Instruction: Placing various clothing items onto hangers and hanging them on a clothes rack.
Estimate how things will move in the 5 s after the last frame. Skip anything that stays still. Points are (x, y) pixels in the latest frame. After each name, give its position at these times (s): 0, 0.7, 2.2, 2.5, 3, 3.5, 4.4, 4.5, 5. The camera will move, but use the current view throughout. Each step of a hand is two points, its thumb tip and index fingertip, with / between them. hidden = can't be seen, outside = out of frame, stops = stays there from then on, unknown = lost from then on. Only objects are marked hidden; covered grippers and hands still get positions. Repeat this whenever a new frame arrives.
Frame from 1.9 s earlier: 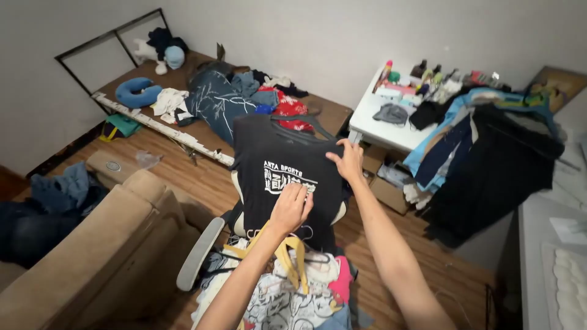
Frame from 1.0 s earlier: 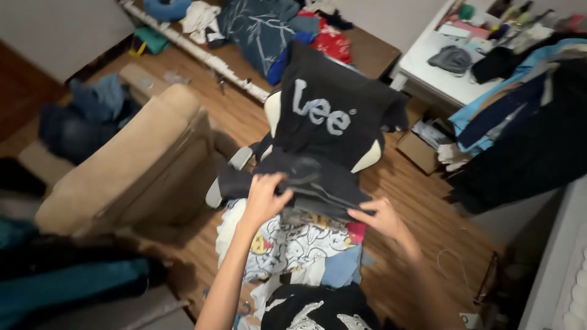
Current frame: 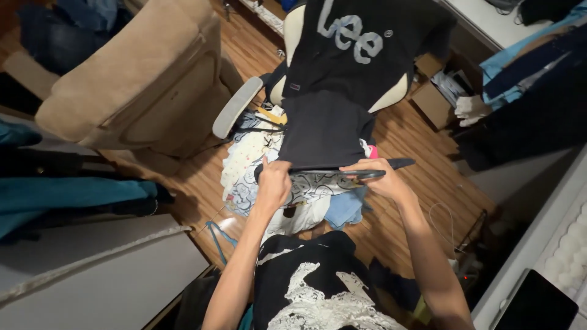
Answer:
black ANTA SPORTS T-shirt: (323, 136) (326, 123) (322, 156) (318, 164) (328, 140) (323, 138) (320, 139) (318, 152) (324, 150)
dark grey plastic hanger: (330, 173) (355, 149) (341, 201) (342, 211) (320, 156) (224, 129) (249, 129) (219, 112) (130, 71)
left hand: (287, 177)/(295, 167) (287, 153)/(294, 144) (328, 218)/(332, 206) (331, 228)/(336, 219) (315, 160)/(321, 167) (222, 139)/(242, 144) (238, 104)/(245, 113) (205, 90)/(217, 103) (132, 90)/(127, 64)
right hand: (360, 180)/(342, 167) (366, 156)/(361, 145) (401, 119)/(395, 120) (391, 144)/(384, 144) (341, 160)/(342, 153) (319, 188)/(333, 194) (319, 213)/(316, 206) (327, 219)/(326, 211) (340, 200)/(344, 194)

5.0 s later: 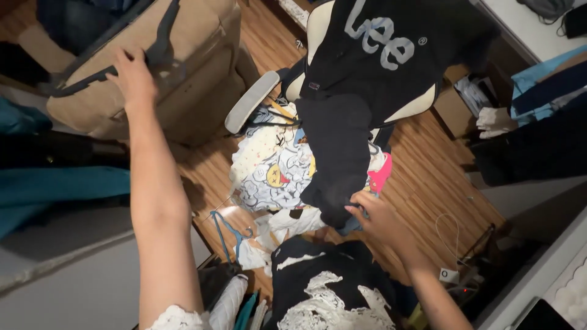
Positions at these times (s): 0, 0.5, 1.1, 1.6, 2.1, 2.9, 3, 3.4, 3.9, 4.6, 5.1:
black ANTA SPORTS T-shirt: (336, 158) (332, 149) (343, 135) (285, 218) hidden hidden hidden hidden hidden hidden hidden
black Lee T-shirt: (381, 48) (381, 48) (381, 48) (380, 45) (349, 89) (314, 213) (312, 214) (321, 206) (327, 199) (329, 204) (288, 254)
dark grey plastic hanger: (142, 57) (130, 45) (136, 41) stops
dark grey plastic hanger: hidden hidden hidden hidden (410, 72) (359, 270) (362, 269) (377, 257) (387, 241) (391, 204) (353, 176)
left hand: (143, 78)/(139, 49) (144, 66)/(116, 30) (326, 186)/(337, 175) (312, 215)/(303, 198) (357, 111)/(351, 119) (329, 269)/(318, 265) (331, 261)/(323, 256) (333, 250)/(327, 239) (305, 243)/(306, 240) (345, 231)/(340, 236) (280, 305)/(295, 312)
right hand: (348, 211)/(353, 206) (343, 194)/(349, 188) (413, 81)/(415, 80) outside/(465, 14) (407, 111)/(406, 99) (371, 245)/(363, 234) (365, 252)/(355, 237) (393, 230)/(379, 229) (415, 226)/(394, 221) (388, 179)/(378, 186) (357, 171)/(352, 169)

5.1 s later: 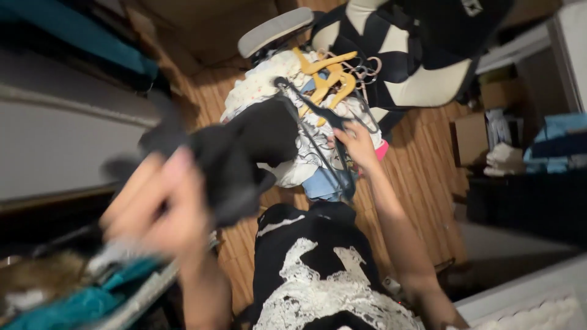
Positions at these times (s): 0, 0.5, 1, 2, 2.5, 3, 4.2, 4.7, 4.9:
black Lee T-shirt: (225, 156) (257, 104) outside outside outside outside (349, 23) (358, 16) (348, 31)
dark grey plastic hanger: (328, 124) (260, 58) outside outside outside outside hidden hidden hidden
wooden hanger: (328, 81) (328, 81) (328, 81) (328, 81) (328, 81) (328, 81) (341, 74) (377, 92) (349, 93)
left hand: (170, 159)/(184, 174) (239, 46)/(242, 63) outside outside outside outside (324, 109)/(332, 86) (342, 106)/(341, 96) (343, 116)/(326, 100)
right hand: (339, 129)/(336, 128) (268, 65)/(267, 55) outside outside outside (278, 82)/(282, 59) (354, 82)/(350, 85) (400, 54)/(387, 68) (358, 82)/(347, 85)

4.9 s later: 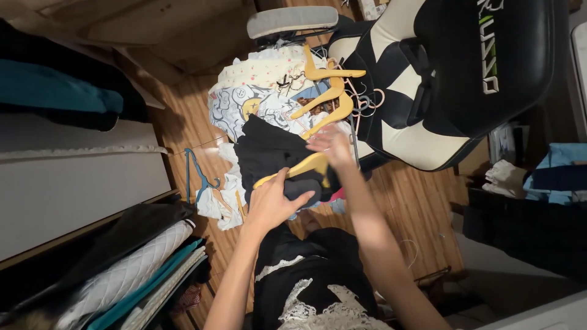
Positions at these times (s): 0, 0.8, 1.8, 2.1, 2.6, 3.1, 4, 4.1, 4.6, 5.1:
black Lee T-shirt: (280, 165) (255, 146) (250, 144) (250, 144) (250, 144) (250, 144) (250, 144) (250, 144) (245, 168) (310, 160)
wooden hanger: (315, 163) (302, 141) (302, 141) (299, 141) (313, 138) (314, 162) (200, 175) (191, 177) (184, 146) (173, 51)
wooden hanger: (342, 108) (345, 110) (314, 137) (305, 134) (322, 126) (313, 159) (194, 178) (187, 178) (182, 145) (170, 47)
left hand: (307, 192)/(290, 169) (294, 176)/(287, 167) (296, 173)/(287, 171) (295, 167)/(286, 167) (302, 144)/(285, 111) (306, 186)/(310, 170) (224, 186)/(222, 192) (212, 185)/(210, 188) (209, 165)/(193, 157) (210, 94)/(206, 98)
right hand: (334, 125)/(323, 127) (328, 124)/(337, 124) (316, 157)/(315, 161) (301, 162)/(316, 157) (338, 169)/(340, 166) (352, 182)/(348, 178) (302, 151)/(324, 145) (286, 159)/(315, 137) (301, 194)/(301, 167) (349, 185)/(360, 164)

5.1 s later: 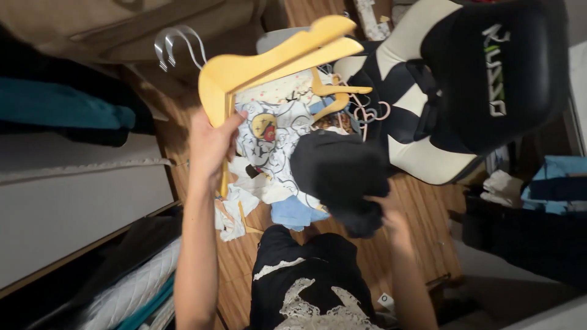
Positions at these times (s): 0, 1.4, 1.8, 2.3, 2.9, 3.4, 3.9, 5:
black Lee T-shirt: (341, 179) outside outside outside outside outside (297, 247) (305, 188)
wooden hanger: (229, 81) (413, 276) outside outside outside outside stops
wooden hanger: (216, 73) (429, 279) outside outside outside outside stops
wooden hanger: (322, 88) (322, 88) (322, 88) (322, 88) (322, 88) (322, 88) (322, 88) (321, 104)
wooden hanger: (340, 101) (340, 101) (340, 101) (340, 101) (340, 101) (340, 101) (340, 101) (341, 116)
left hand: (244, 115)/(239, 118) (399, 283)/(405, 279) outside outside outside outside (276, 246)/(258, 231) (325, 204)/(309, 177)
right hand: (364, 199)/(374, 178) (368, 296)/(391, 301) outside outside outside (317, 308)/(285, 295) (316, 244)/(302, 206) (331, 128)/(331, 116)

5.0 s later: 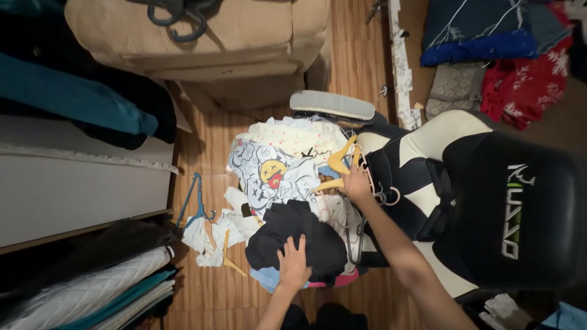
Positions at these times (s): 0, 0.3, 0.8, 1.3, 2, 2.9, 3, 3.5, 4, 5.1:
wooden hanger: (338, 161) (340, 160) (352, 164) (380, 120) (282, 224) outside outside outside outside outside
wooden hanger: (353, 181) (362, 183) (378, 179) (423, 146) (253, 218) outside outside outside outside outside
left hand: (310, 266)/(303, 233) (324, 262)/(312, 225) (372, 193)/(361, 175) (385, 183)/(400, 147) (267, 282)/(256, 260) outside outside outside outside outside
right hand: (339, 189)/(343, 177) (350, 189)/(346, 184) (364, 196)/(361, 182) (411, 173)/(403, 155) (286, 248)/(271, 220) outside outside outside outside outside

